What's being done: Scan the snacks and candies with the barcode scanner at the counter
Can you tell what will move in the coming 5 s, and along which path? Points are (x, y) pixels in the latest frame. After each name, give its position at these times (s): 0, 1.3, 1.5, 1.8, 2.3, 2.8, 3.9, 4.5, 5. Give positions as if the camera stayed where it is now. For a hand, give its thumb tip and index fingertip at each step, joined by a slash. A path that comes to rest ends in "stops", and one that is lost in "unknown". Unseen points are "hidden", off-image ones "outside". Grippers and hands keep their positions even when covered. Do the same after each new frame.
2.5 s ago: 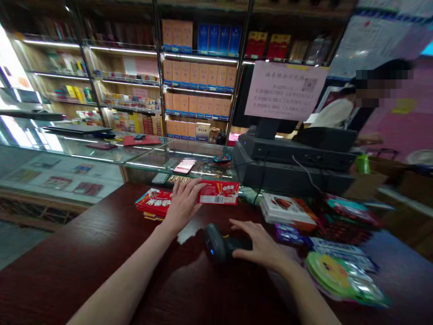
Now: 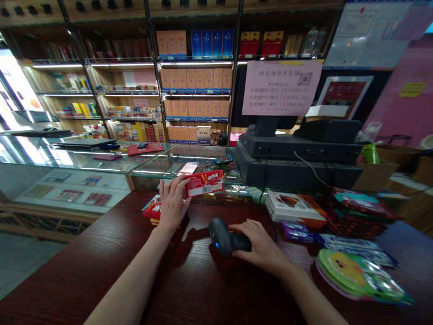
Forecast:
red snack box: (200, 184) (227, 202) (229, 203) (230, 204) (231, 205) (233, 198) (179, 192) (164, 202) (164, 204)
left hand: (188, 194)/(189, 181) (209, 209)/(215, 197) (210, 210)/(218, 200) (210, 211)/(221, 197) (207, 208)/(217, 190) (210, 203)/(214, 186) (151, 193)/(157, 196) unknown
right hand: (235, 255)/(229, 232) (251, 214)/(252, 198) (251, 213)/(251, 199) (249, 215)/(249, 201) (249, 216)/(250, 202) (250, 212)/(254, 197) (195, 211)/(199, 202) (174, 222)/(179, 211) (173, 227)/(177, 215)

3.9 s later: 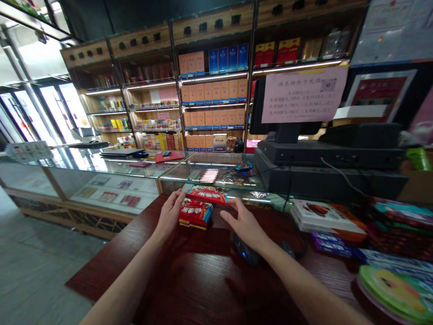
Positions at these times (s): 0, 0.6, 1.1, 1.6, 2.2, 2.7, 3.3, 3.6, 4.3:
red snack box: (206, 195) (192, 203) (192, 206) stops
right hand: (223, 212)/(225, 205) (203, 222)/(206, 213) (202, 227)/(204, 216) (202, 230)/(204, 217) (201, 233)/(203, 219) (208, 226)/(208, 209) (206, 228)/(209, 209) (206, 228)/(209, 208) (238, 215)/(238, 196)

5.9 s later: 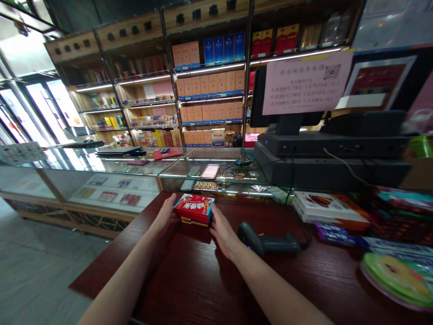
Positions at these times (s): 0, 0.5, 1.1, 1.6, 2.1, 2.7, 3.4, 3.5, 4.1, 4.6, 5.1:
red snack box: (194, 205) (187, 211) stops
stack of red snack boxes: (194, 218) (186, 225) stops
white and orange chocolate box: (329, 206) (329, 206) (329, 206) (329, 206) (329, 206) (328, 203) (320, 204) (320, 204) (325, 205) (295, 196) (267, 194)
right hand: (213, 203)/(206, 203) (205, 213)/(202, 207) (224, 203)/(222, 198) (269, 200)/(266, 192) (314, 205)/(313, 197) (335, 206)/(336, 197) (338, 211)/(347, 199) (336, 213)/(347, 201) (346, 211)/(360, 201) (325, 206)/(329, 191) (293, 209)/(294, 195)

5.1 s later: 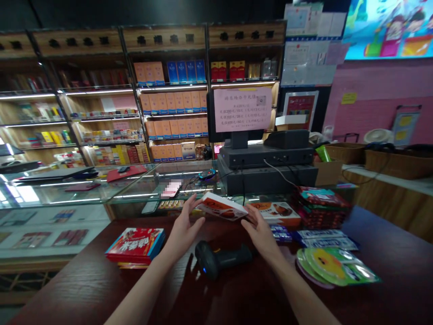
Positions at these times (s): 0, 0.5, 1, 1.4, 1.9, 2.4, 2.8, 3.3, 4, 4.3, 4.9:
black barcode scanner: (219, 259) (219, 259) (219, 259) (219, 259) (219, 259) (218, 261) (218, 261) (220, 252) (227, 254) (227, 255) (220, 274)
white and orange chocolate box: (223, 207) (216, 213) (211, 217) (212, 220) (200, 219) stops
left hand: (201, 218)/(197, 195) (195, 229)/(191, 203) (188, 225)/(186, 205) (188, 226)/(185, 208) (186, 226)/(185, 210) (190, 226)/(192, 213) (192, 226)/(188, 216) (193, 229)/(190, 222) (191, 229)/(192, 225) stops
right hand: (242, 219)/(244, 205) (233, 224)/(235, 210) (232, 226)/(231, 212) (231, 228)/(230, 216) (231, 235)/(228, 219) (234, 272)/(217, 250) (230, 269)/(217, 252) (230, 264)/(219, 244) (236, 267)/(226, 246) (236, 267)/(226, 247) (236, 287)/(221, 265)

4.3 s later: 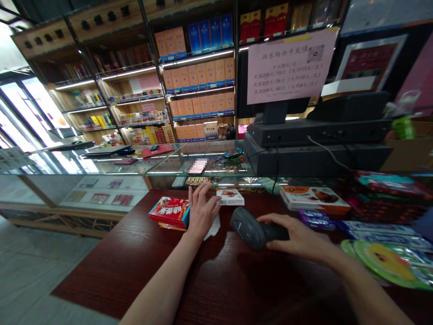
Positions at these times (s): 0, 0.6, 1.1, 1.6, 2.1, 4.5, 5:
black barcode scanner: (257, 231) (249, 246) stops
white and orange chocolate box: (229, 197) (228, 196) (231, 196) (247, 203) (245, 196) (216, 197) (209, 195)
left hand: (218, 204)/(220, 199) (218, 202)/(219, 197) (218, 201)/(219, 195) (224, 204)/(226, 197) (218, 198)/(219, 188) (197, 207)/(207, 187) (193, 202)/(200, 188)
right hand: (268, 244)/(255, 224) (265, 260)/(249, 238) (266, 236)/(255, 226) (274, 203)/(269, 199) (272, 203)/(270, 201) unknown

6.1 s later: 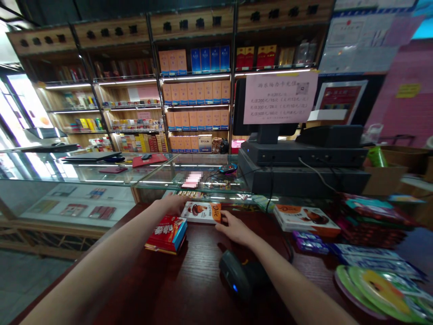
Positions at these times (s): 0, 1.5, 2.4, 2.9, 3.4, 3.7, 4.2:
white and orange chocolate box: (306, 218) (306, 216) (298, 218) (300, 221) (282, 216) (263, 214) (245, 216)
left hand: (181, 218)/(192, 203) (277, 229)/(285, 220) (273, 234)/(282, 224) (283, 237)/(283, 214) unknown
right hand: (216, 227)/(217, 213) (303, 223)/(302, 211) (309, 225)/(308, 214) (313, 225)/(317, 216) (303, 222)/(306, 209) (284, 221)/(284, 206) (265, 225)/(262, 216)

